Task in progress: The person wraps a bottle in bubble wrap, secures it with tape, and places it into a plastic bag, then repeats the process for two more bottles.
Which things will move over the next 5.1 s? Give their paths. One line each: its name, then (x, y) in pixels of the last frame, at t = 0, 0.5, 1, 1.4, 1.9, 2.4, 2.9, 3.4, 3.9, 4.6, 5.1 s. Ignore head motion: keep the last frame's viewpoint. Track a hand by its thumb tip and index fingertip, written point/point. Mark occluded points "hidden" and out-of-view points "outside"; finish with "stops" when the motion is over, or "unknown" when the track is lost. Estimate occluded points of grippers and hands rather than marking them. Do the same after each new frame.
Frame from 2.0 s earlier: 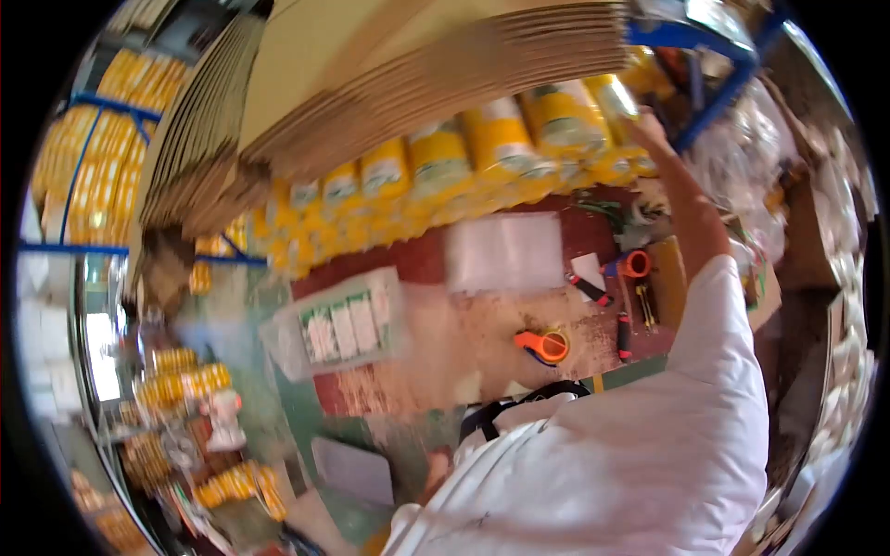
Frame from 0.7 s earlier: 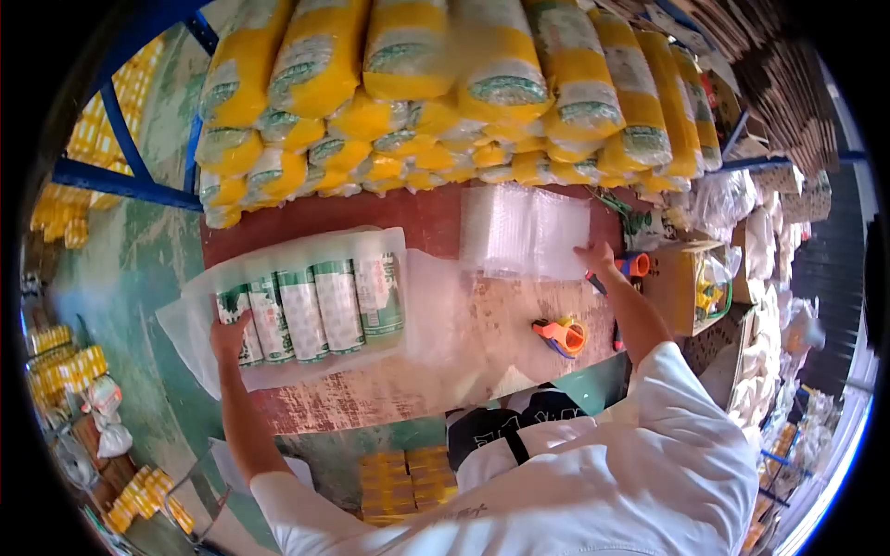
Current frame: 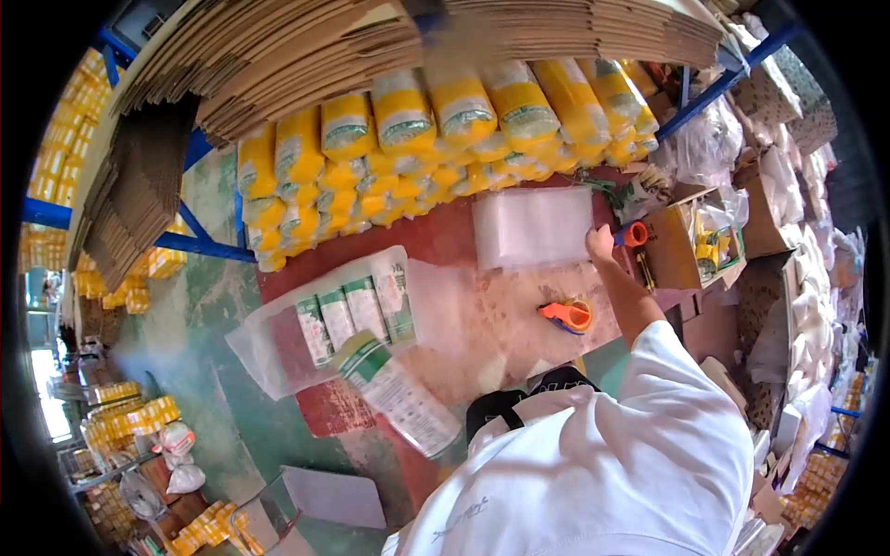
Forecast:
green and white cylindrical pack: (396, 395) (453, 454) (552, 402) (592, 375) (596, 389) (582, 405) (540, 403) (529, 408) (504, 412) (505, 398) (492, 361)
clear bubble wrap sleeve: (533, 227) (540, 220) (556, 223) (565, 272) (612, 280) (597, 328) (536, 328) (471, 334) (491, 391) (505, 394) (495, 362)
left hand: (364, 420)/(389, 381) (423, 484)/(446, 428) (531, 427)/(539, 372) (588, 391)/(582, 353) (595, 403)/(588, 369) (591, 415)/(564, 371) (547, 411)/(516, 382) (520, 461)/(514, 410) (477, 399)/(508, 392) (475, 379)/(499, 368) (480, 361)/(497, 352)
right hand: (591, 226)/(597, 227) (593, 215)/(595, 215) (599, 204)/(603, 216) (587, 271)/(585, 267) (608, 301)/(613, 310) (618, 363)/(627, 359) (579, 392)/(582, 382) (535, 372)/(507, 380) (533, 413)/(527, 409) (517, 402)/(530, 397) (495, 359)/(506, 358)

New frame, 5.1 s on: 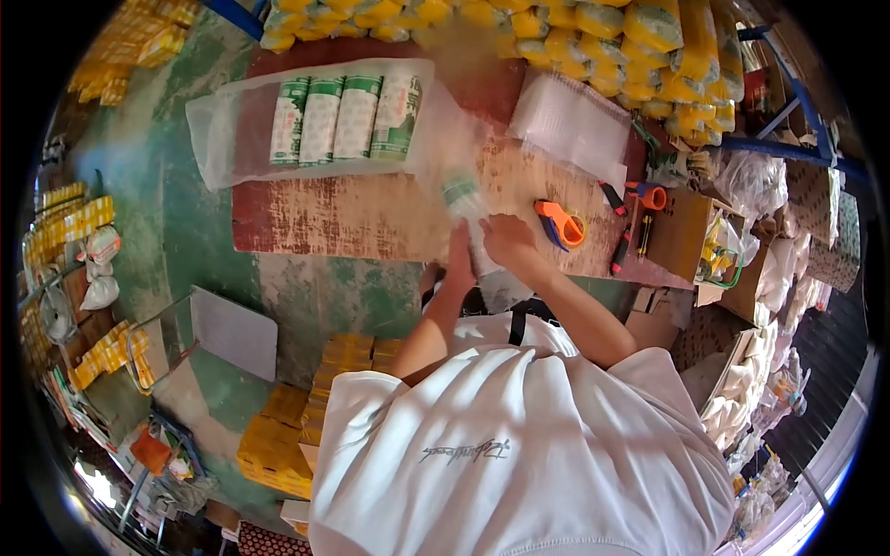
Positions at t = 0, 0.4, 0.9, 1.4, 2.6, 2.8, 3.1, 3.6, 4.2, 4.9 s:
green and white cylindrical pack: (474, 227) (485, 235) (490, 247) (493, 251) (491, 221) (481, 216) (484, 219) (468, 222) (460, 214) (465, 210)
clear bubble wrap sleeve: (474, 229) (485, 235) (490, 247) (493, 251) (489, 225) (478, 219) (480, 221) (463, 223) (456, 215) (461, 211)
orange and blue tape dispenser with yellow tape: (560, 225) (560, 225) (560, 225) (560, 225) (560, 225) (560, 223) (558, 232) (527, 235) stops
left hand: (458, 222)/(479, 222) (467, 241)/(471, 224) (458, 231)/(454, 226) (454, 214)/(461, 213) (504, 225)/(494, 179) (495, 228)/(503, 183) (495, 231)/(506, 189) (491, 233)/(498, 213) (502, 226)/(494, 180) (504, 226)/(503, 182)
right hand: (483, 223)/(492, 229) (493, 252)/(490, 230) (496, 274)/(492, 266) (538, 267)/(548, 265) (540, 241)/(560, 228) (544, 233)/(563, 227) (548, 242)/(560, 237) (529, 235)/(532, 256) (528, 214)/(529, 242) (529, 218)/(529, 247)

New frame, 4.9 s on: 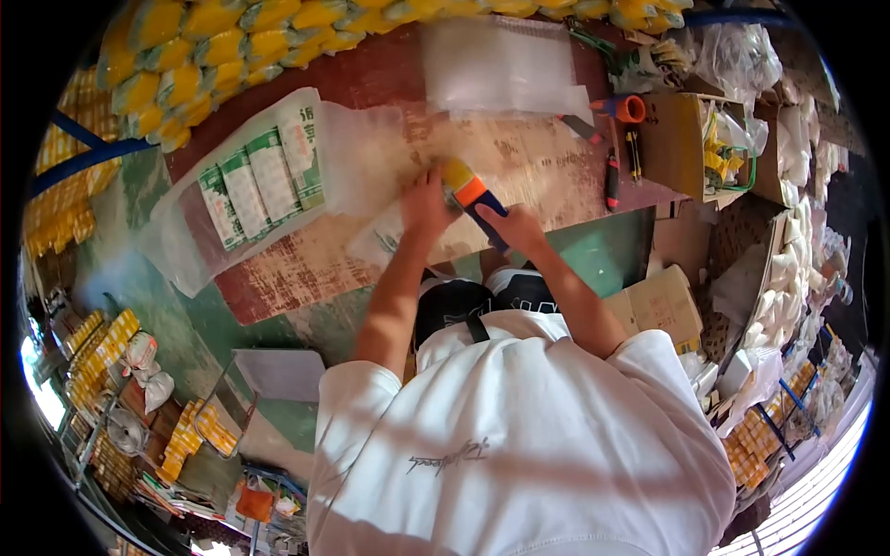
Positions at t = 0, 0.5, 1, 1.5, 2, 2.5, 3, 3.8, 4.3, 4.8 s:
green and white cylindrical pack: (413, 215) (429, 212) (416, 229) (409, 228) (425, 207) (410, 222) (416, 217) (461, 184) (460, 194) (458, 186)
clear bubble wrap sleeve: (409, 218) (427, 215) (413, 232) (406, 233) (425, 210) (408, 227) (412, 223) (461, 184) (460, 194) (458, 186)
orange and blue tape dispenser with yellow tape: (484, 210) (480, 208) (472, 207) (468, 205) (469, 210) (491, 223) (500, 214) (457, 220) (454, 231) (462, 236)
left hand: (461, 214)/(441, 168) (458, 216)/(446, 170) (453, 214)/(427, 172) (451, 218)/(420, 180) (446, 218)/(414, 179) (446, 215)/(409, 173) (461, 200)/(421, 176) (439, 225)/(435, 223) (440, 245)/(413, 230) (443, 235)/(415, 207)
right hand: (477, 204)/(492, 231) (474, 203)/(491, 227) (468, 206)/(486, 228) (463, 205)/(482, 227) (462, 209)/(483, 228) (480, 221)/(506, 228) (499, 221)/(509, 227) (445, 213)/(467, 231) (440, 226)/(467, 236) (450, 230)/(476, 248)

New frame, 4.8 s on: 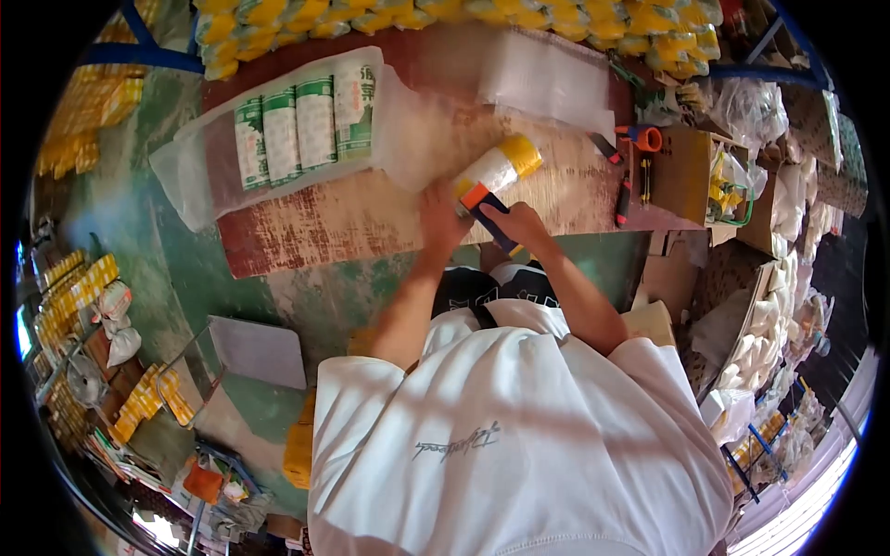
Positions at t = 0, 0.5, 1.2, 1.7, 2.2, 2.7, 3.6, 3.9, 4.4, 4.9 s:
green and white cylindrical pack: (495, 171) (488, 165) (478, 163) (468, 163) (460, 168) (444, 167) (426, 151) (467, 216) (472, 214) (488, 213)
clear bubble wrap sleeve: (495, 171) (488, 165) (478, 163) (468, 163) (460, 168) (444, 167) (427, 149) (467, 216) (472, 214) (488, 213)
orange and blue tape dispenser with yellow tape: (491, 217) (485, 212) (481, 211) (471, 215) (469, 217) (463, 220) (545, 192) (563, 188) stops
left hand: (471, 214)/(451, 182) (467, 213)/(447, 176) (468, 218)/(441, 180) (462, 221)/(431, 189) (465, 226)/(428, 200) (451, 225)/(413, 191) (447, 192)/(421, 188) (444, 187)/(477, 183) (441, 208)/(445, 206) (461, 195)/(454, 196)
right hand: (484, 206)/(502, 230) (483, 205)/(499, 229) (479, 205)/(502, 224) (468, 211)/(493, 223) (465, 216)/(493, 224) (460, 220)/(489, 227) (545, 204)/(560, 191) (557, 211)/(565, 191) (510, 246)/(495, 234) (528, 232)/(524, 225)

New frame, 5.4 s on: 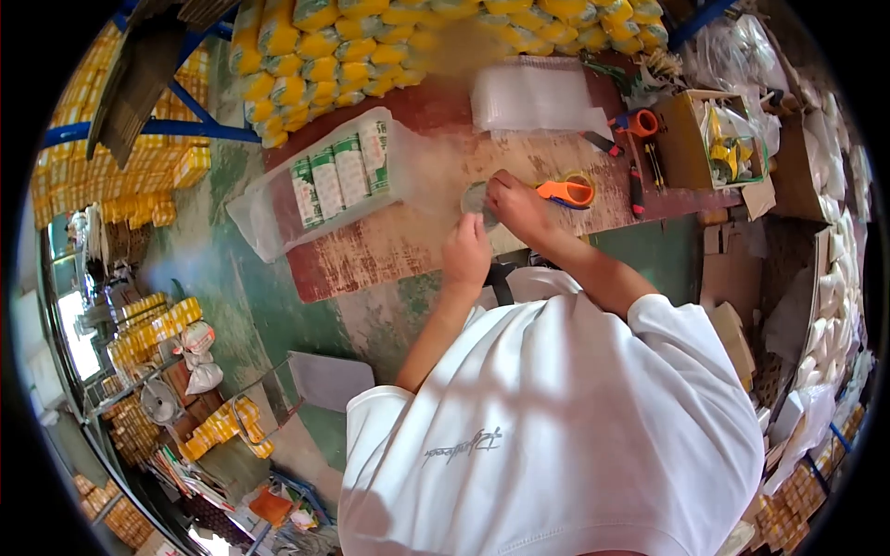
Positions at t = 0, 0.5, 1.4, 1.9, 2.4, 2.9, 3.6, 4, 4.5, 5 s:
green and white cylindrical pack: (478, 204) (480, 205) (482, 204) (481, 201) (478, 199) (477, 203) (468, 195) (454, 192) (451, 185) (435, 230)
clear bubble wrap sleeve: (478, 204) (480, 205) (482, 204) (481, 201) (478, 199) (477, 203) (468, 195) (454, 192) (451, 185) (435, 230)
orange and blue tape dispenser with yellow tape: (567, 192) (567, 192) (567, 192) (567, 190) (560, 193) (515, 215) (508, 208) (505, 214) (499, 214) (480, 227)
left hand: (480, 218)/(476, 222) (481, 214)/(479, 210) (480, 216)/(452, 207) (486, 201)/(466, 191) (487, 200)/(471, 187) (498, 216)/(471, 188) (472, 185)/(466, 182) (454, 187)/(445, 182) (471, 186)/(453, 164) (422, 224)/(408, 211)
right hand: (490, 201)/(496, 194) (491, 202)/(492, 197) (487, 199)/(498, 184) (537, 204)/(549, 188) (559, 206)/(569, 197) (515, 215)/(534, 227) (506, 210)/(515, 220) (503, 214)/(513, 224) (498, 211)/(505, 217) (466, 230)/(493, 221)

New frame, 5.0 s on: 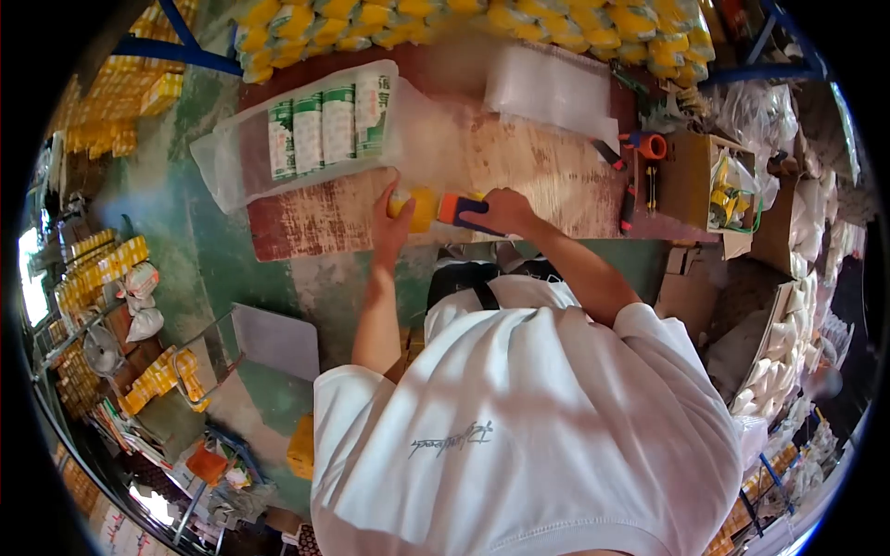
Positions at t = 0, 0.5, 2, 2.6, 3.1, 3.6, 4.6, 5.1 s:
green and white cylindrical pack: (424, 208) (427, 209) (446, 205) (426, 206) (466, 207) (463, 209) (459, 209) (440, 211)
clear bubble wrap sleeve: (424, 208) (427, 209) (446, 205) (426, 206) (466, 207) (463, 209) (459, 209) (440, 211)
orange and blue tape dispenser with yellow tape: (470, 213) (484, 213) (508, 227) (463, 208) (504, 215) (551, 214) (532, 217) (560, 203)
left hand: (412, 200)/(398, 183) (388, 198)/(374, 187) (446, 225)/(441, 174) (429, 217)/(412, 187) (449, 234)/(436, 194) (486, 231)/(482, 191) (468, 220)/(452, 173) (456, 211)/(419, 181)
right hand: (463, 218)/(490, 212) (472, 216)/(507, 213) (501, 227)/(516, 232) (450, 213)/(478, 211) (494, 221)/(522, 214) (540, 218)/(558, 215) (513, 220)/(531, 215) (538, 207)/(544, 210)

